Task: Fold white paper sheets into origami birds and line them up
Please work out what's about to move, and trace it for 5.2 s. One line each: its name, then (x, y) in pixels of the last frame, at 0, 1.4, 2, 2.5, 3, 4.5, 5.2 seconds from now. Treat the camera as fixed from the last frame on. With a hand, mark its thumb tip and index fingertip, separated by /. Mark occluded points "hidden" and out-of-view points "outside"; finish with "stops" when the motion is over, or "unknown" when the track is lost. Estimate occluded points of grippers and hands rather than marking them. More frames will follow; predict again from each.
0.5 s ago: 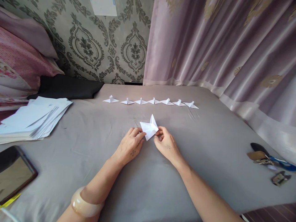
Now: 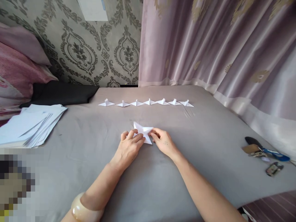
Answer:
left hand: (138, 140)/(145, 139) (145, 138)/(145, 142) (142, 139)/(144, 140) (144, 134)/(144, 137) (144, 133)/(143, 137) (145, 133)/(143, 136) (141, 134)/(143, 136)
right hand: (152, 134)/(148, 131) (154, 141)/(149, 140) (152, 137)/(150, 138) (153, 136)/(151, 138) (152, 136)/(151, 138) (156, 144)/(148, 137) (151, 146)/(146, 135)

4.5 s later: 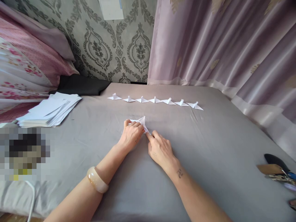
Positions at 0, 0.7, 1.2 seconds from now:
left hand: (143, 129)/(142, 133) (139, 130)/(141, 132) (137, 130)/(141, 130)

